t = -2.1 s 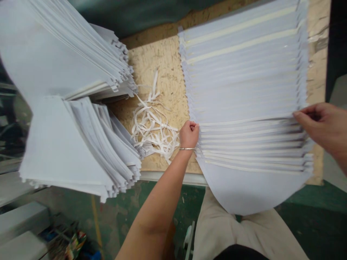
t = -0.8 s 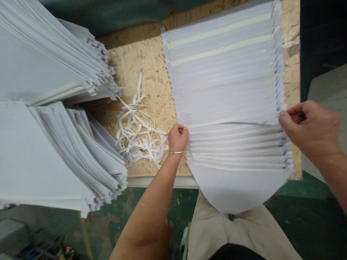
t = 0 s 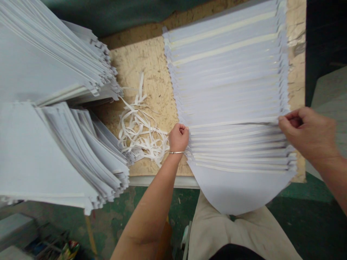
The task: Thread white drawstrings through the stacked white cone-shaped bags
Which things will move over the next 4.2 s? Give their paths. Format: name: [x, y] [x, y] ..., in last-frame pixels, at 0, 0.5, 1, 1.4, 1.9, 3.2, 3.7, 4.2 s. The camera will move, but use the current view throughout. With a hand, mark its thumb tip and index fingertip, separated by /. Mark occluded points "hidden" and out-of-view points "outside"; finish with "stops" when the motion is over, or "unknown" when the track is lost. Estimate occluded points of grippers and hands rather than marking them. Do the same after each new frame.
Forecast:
white flat drawstring: [234, 121] [230, 122] [231, 123] [232, 123] [228, 129] stops
white flat drawstring: hidden hidden hidden hidden hidden [224, 129] [231, 120] [232, 118]
left hand: [186, 129]/[186, 131] [187, 129]/[186, 131] [191, 131]/[190, 127] [205, 141]/[206, 127] [171, 141]/[168, 135] [179, 130]/[179, 133] [185, 125]/[185, 127] [185, 124]/[185, 127]
right hand: [282, 121]/[287, 121] [275, 119]/[281, 120] [264, 123]/[267, 118] [230, 137]/[226, 124] [234, 133]/[232, 123] unknown

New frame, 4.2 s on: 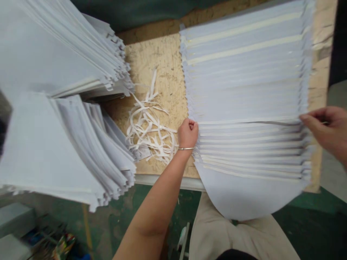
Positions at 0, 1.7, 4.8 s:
white flat drawstring: hidden [153, 111] [250, 114]
left hand: [196, 124]/[196, 127] [169, 119]/[170, 118] [195, 118]/[195, 121]
right hand: [308, 117]/[309, 118] [255, 127]/[257, 123] [307, 115]/[312, 114]

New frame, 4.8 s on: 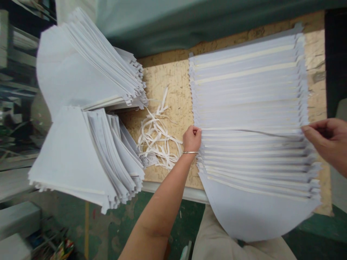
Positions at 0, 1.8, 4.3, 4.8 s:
white flat drawstring: hidden [159, 117] [251, 126] [255, 123]
left hand: [200, 130]/[200, 133] [174, 122]/[172, 126] [201, 127]/[199, 129] [200, 126]/[199, 128]
right hand: [306, 132]/[311, 131] [246, 141]/[249, 139] unknown

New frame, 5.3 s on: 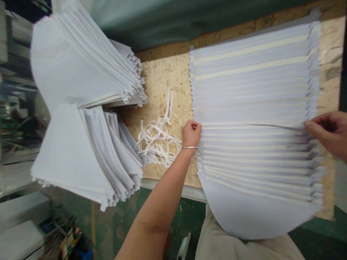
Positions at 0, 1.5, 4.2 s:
white flat drawstring: hidden [166, 105] [254, 117]
left hand: [199, 125]/[198, 128] [171, 113]/[171, 114] [199, 119]/[196, 119]
right hand: [304, 127]/[309, 126] [251, 135]/[255, 134] unknown

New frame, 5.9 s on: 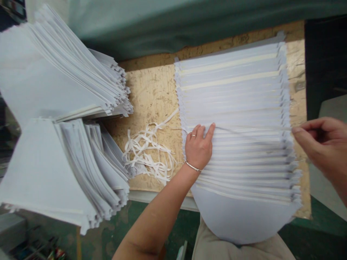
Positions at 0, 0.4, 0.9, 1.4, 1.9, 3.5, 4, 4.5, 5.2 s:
white flat drawstring: [241, 128] [237, 124] [234, 124] [234, 125] [233, 129] stops
white flat drawstring: hidden hidden hidden hidden [166, 124] [235, 127] [237, 121] [236, 120] [232, 120]
left hand: [209, 140]/[214, 125] [209, 141]/[215, 127] [210, 142]/[217, 127] [209, 138]/[212, 126] [169, 124]/[171, 125] [190, 129]/[189, 132] [187, 124]/[187, 126] [187, 124]/[186, 126] [187, 123]/[184, 123]
right hand: [294, 131]/[300, 131] [281, 125]/[285, 127] [276, 124]/[281, 125] [264, 137]/[261, 125] [256, 135]/[252, 127] [280, 126]/[285, 130] unknown

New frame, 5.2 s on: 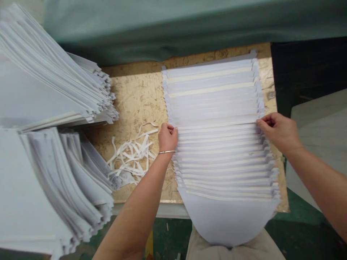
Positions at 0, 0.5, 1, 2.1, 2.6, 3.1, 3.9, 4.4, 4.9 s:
white flat drawstring: hidden hidden [149, 133] [216, 132] [219, 121] [219, 119] [216, 120] stops
white flat drawstring: hidden hidden hidden [143, 137] [143, 137] [143, 137] [143, 137] [140, 138] [157, 146]
left hand: [175, 129]/[173, 130] [167, 130]/[167, 128] [158, 134]/[162, 133] [174, 134]/[174, 137] [175, 126]/[174, 127] [175, 125]/[174, 127] [175, 125]/[173, 124] [147, 137]/[151, 132] [180, 148]/[182, 147]

